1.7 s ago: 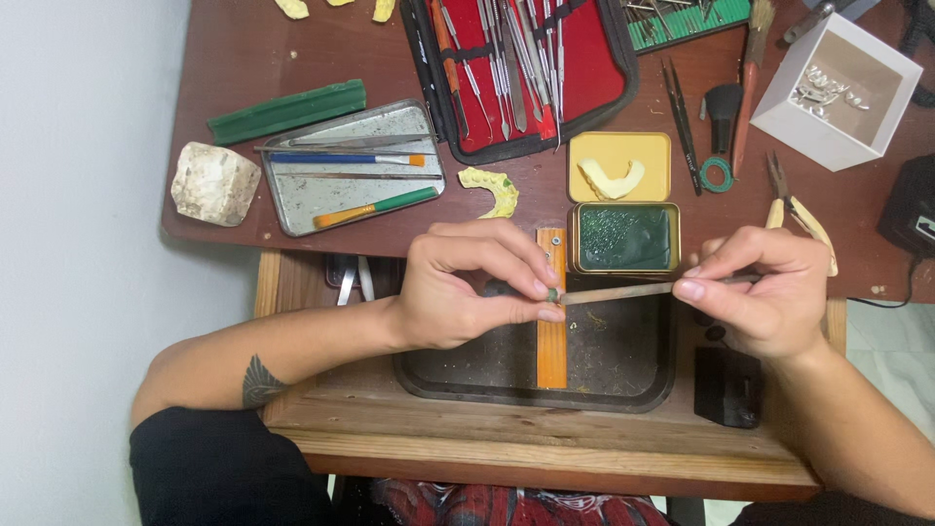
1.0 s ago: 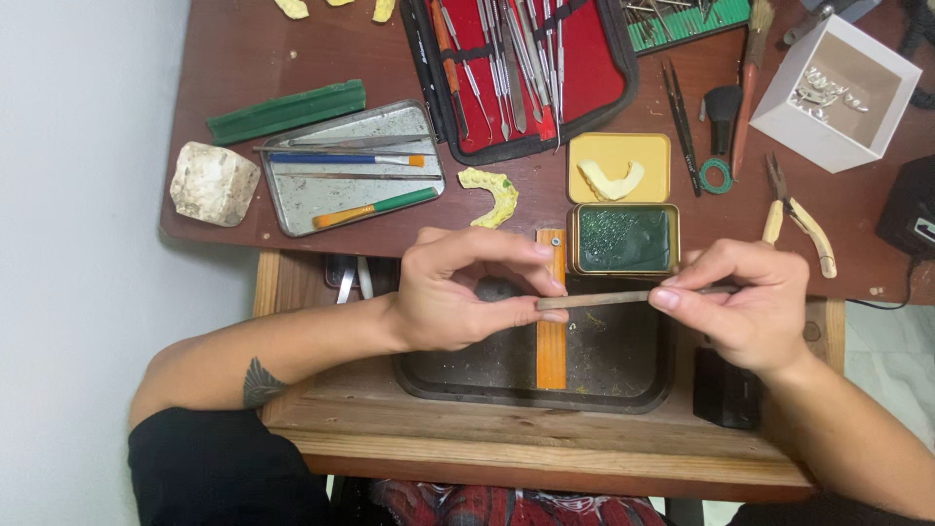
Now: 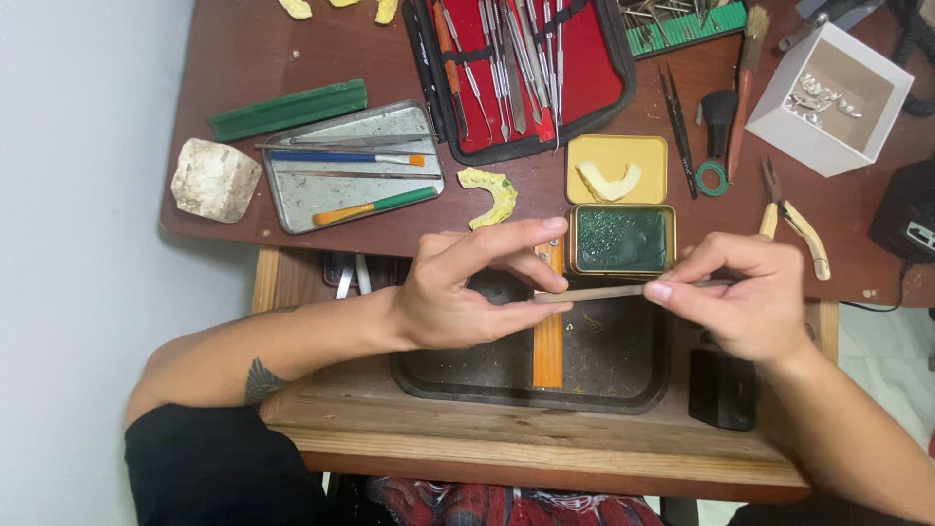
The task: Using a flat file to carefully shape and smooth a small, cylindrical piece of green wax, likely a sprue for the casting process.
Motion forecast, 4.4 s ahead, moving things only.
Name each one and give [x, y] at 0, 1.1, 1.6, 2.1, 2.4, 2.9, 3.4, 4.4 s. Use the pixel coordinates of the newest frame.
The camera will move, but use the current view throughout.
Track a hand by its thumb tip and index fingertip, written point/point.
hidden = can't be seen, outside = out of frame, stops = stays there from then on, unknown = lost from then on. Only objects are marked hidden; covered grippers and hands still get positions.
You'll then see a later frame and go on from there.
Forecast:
flat metal file: [634, 291] [642, 291] [655, 285] [643, 287] [649, 287] [673, 278] [626, 290] [682, 289]
left hand: [568, 304]/[553, 228] [563, 314]/[560, 239] [563, 309]/[555, 227] [563, 303]/[556, 220] [566, 301]/[557, 222] [563, 303]/[551, 220] [564, 309]/[554, 217] [554, 326]/[534, 237]
right hand: [649, 288]/[671, 291] [661, 297]/[687, 292] [674, 292]/[703, 291] [662, 294]/[690, 296] [669, 293]/[697, 297] [691, 286]/[718, 281] [641, 295]/[667, 293] [702, 296]/[728, 288]

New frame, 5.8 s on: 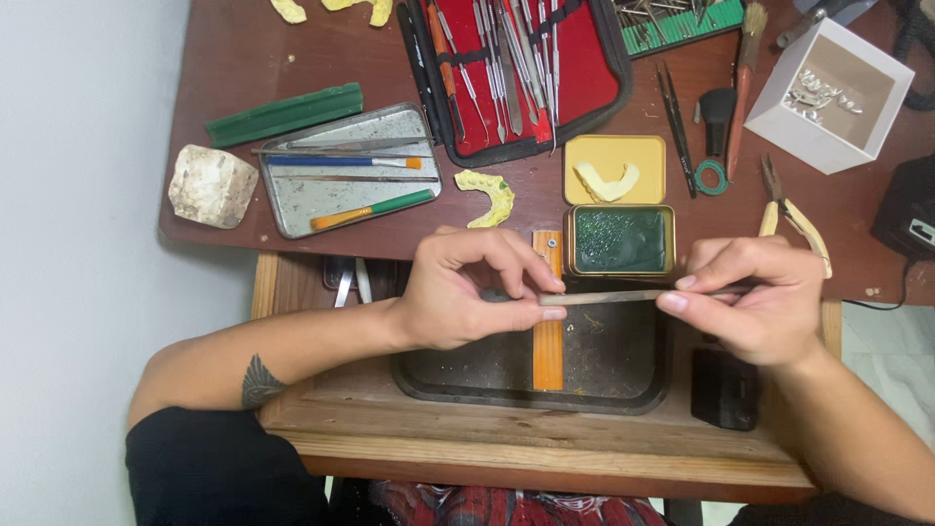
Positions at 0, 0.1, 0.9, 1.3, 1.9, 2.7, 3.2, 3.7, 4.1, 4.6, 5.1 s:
flat metal file: [641, 295] [647, 295] [660, 296] [647, 301] [634, 292] [645, 291] [621, 291] [623, 294] [663, 284] [644, 304] [649, 297]
small green wax piece: hidden hidden [551, 299] hidden hidden hidden hidden hidden [546, 306] [549, 312] [552, 318]
left hand: [557, 315]/[520, 302] [561, 319]/[526, 307] [553, 318]/[522, 299] [560, 316]/[523, 307] [557, 313]/[514, 268] [549, 319]/[508, 272] [554, 321]/[508, 274] [557, 331]/[511, 285] [544, 327]/[508, 302] [553, 335]/[506, 314] [554, 340]/[506, 316]
right hand: [664, 300]/[693, 296] [667, 299]/[695, 295] [679, 302]/[708, 298] [663, 305]/[690, 303] [652, 296]/[680, 300] [666, 298]/[693, 294] [635, 296]/[662, 294] [635, 300]/[661, 296] [678, 289]/[708, 284] [666, 306]/[694, 302] [674, 302]/[700, 297]

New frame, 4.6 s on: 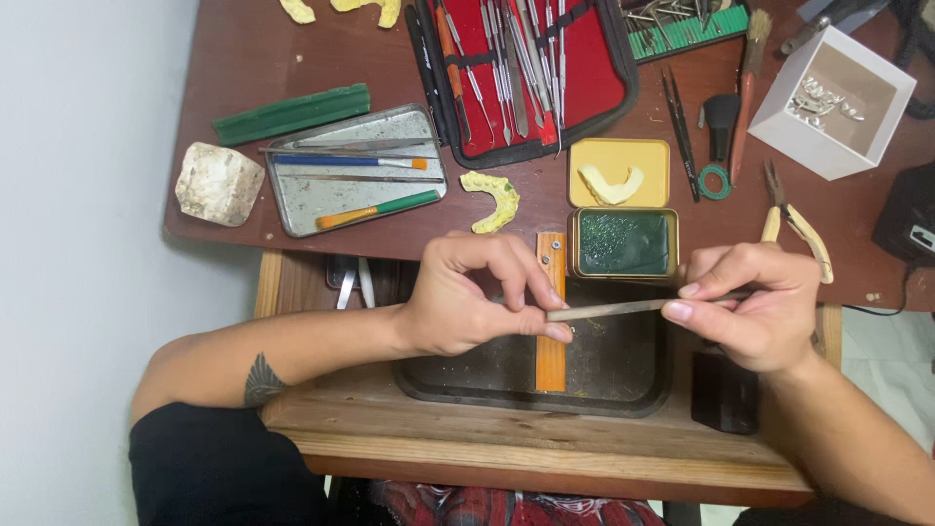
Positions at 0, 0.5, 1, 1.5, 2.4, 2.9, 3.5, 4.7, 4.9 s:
flat metal file: [647, 305] [652, 299] [635, 306] [628, 306] [649, 300] [644, 295] [634, 300] [679, 287] [630, 304]
left hand: [557, 335]/[511, 314] [559, 340]/[511, 316] [564, 338]/[516, 317] [564, 342]/[516, 317] [557, 326]/[537, 302] [561, 328]/[528, 306] [564, 324]/[529, 304] [555, 324]/[515, 300] [554, 322]/[525, 304]
right hand: [669, 308]/[697, 304] [677, 304]/[703, 299] [659, 309]/[684, 307] [648, 310]/[675, 306] [672, 303]/[698, 299] [667, 301]/[694, 300] [656, 306]/[682, 305] [699, 293]/[724, 289] [655, 309]/[680, 305]

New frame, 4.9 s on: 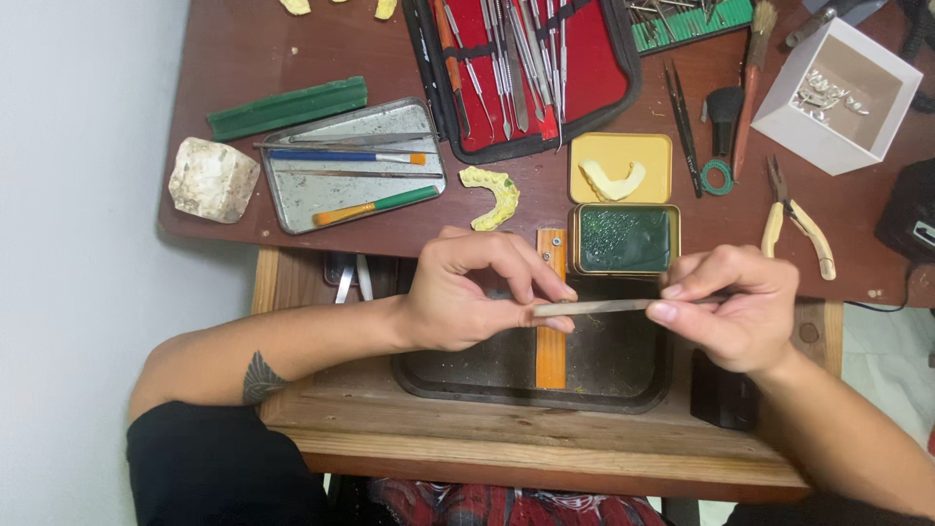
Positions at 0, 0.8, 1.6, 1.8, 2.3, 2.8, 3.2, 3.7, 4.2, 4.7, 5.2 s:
flat metal file: [633, 304] [651, 303] [667, 290] [646, 301] [643, 306] [627, 307] [684, 294] [632, 305] [650, 302] [688, 290] [646, 293]
left hand: [556, 323]/[528, 304] [558, 319]/[529, 314] [564, 325]/[522, 302] [564, 324]/[523, 297] [572, 322]/[550, 295] [572, 315]/[555, 292] [570, 323]/[538, 283] [576, 328]/[550, 282] [572, 320]/[556, 287] [567, 329]/[541, 269] [558, 328]/[534, 263]
right hand: [658, 309]/[683, 305] [674, 305]/[703, 302] [686, 296]/[713, 292] [666, 304]/[693, 301] [669, 308]/[700, 305] [650, 311]/[680, 307] [708, 299]/[737, 295] [654, 305]/[682, 304] [672, 304]/[707, 304] [704, 301]/[736, 289] [663, 298]/[676, 290]

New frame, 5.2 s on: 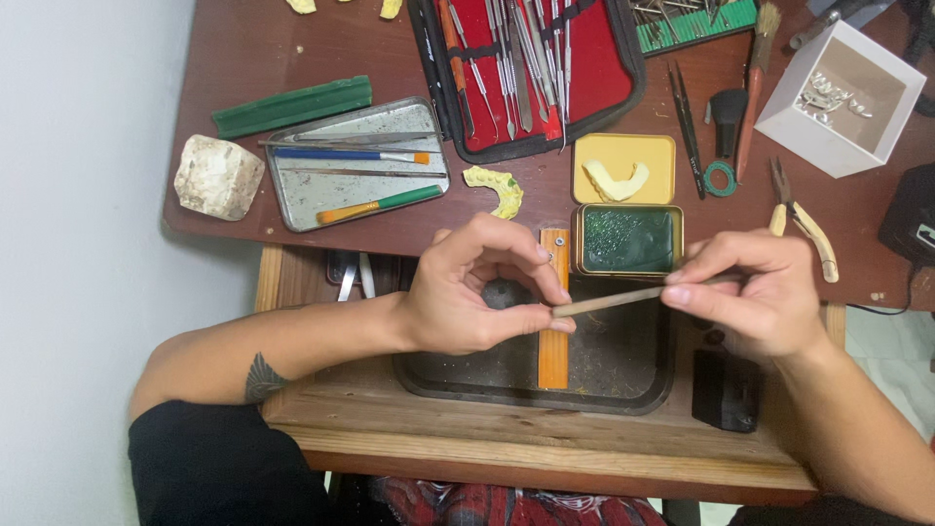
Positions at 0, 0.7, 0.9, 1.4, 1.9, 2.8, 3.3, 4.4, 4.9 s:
flat metal file: [649, 292] [642, 296] [680, 283] [645, 293] [656, 292] [675, 283] [636, 294] [672, 267] [667, 274]
left hand: [561, 327]/[538, 261] [566, 326]/[545, 264] [561, 333]/[535, 265] [562, 325]/[545, 266] [560, 326]/[538, 271] [562, 330]/[530, 268] [565, 322]/[535, 268] [570, 313]/[561, 294] [565, 314]/[544, 296]
right hand: [665, 298]/[679, 290] [655, 297]/[672, 297] [697, 286]/[714, 286] [659, 295]/[678, 293] [671, 292]/[687, 291] [691, 286]/[710, 284] [650, 292]/[669, 296] [687, 270]/[708, 273] [684, 278]/[704, 278]

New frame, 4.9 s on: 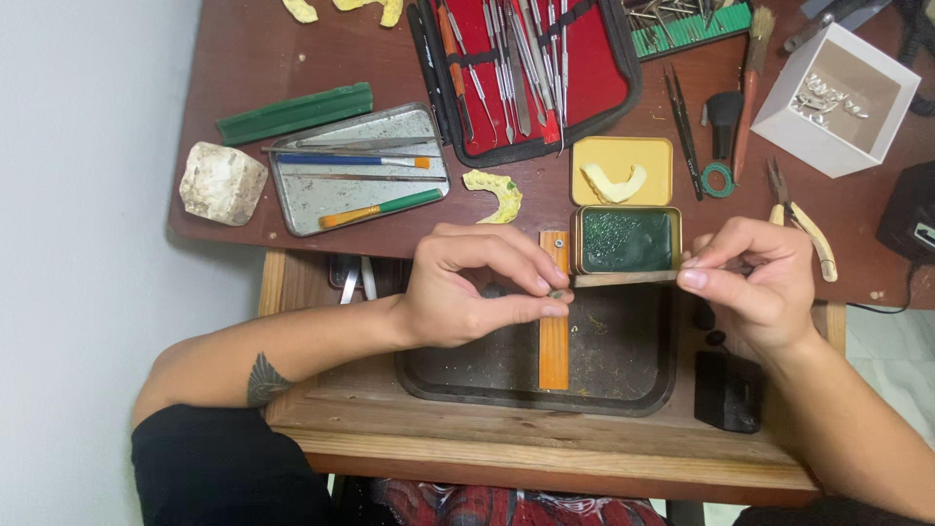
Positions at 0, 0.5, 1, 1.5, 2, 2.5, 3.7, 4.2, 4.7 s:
flat metal file: [666, 275] [637, 294] [631, 295] [642, 294] [658, 290] [653, 290] [670, 285] [630, 298] [647, 294]
left hand: [564, 314]/[544, 296] [565, 325]/[528, 305] [571, 328]/[526, 310] [572, 323]/[524, 311] [572, 324]/[522, 306] [572, 329]/[521, 304] [570, 321]/[523, 303] [576, 330]/[537, 300] [576, 325]/[531, 304]
right hand: [683, 278]/[703, 278] [657, 297]/[671, 294] [649, 296]/[664, 297] [658, 293]/[677, 294] [674, 289]/[694, 292] [667, 288]/[684, 291] [685, 288]/[707, 289] [645, 297]/[663, 298] [661, 291]/[680, 291]

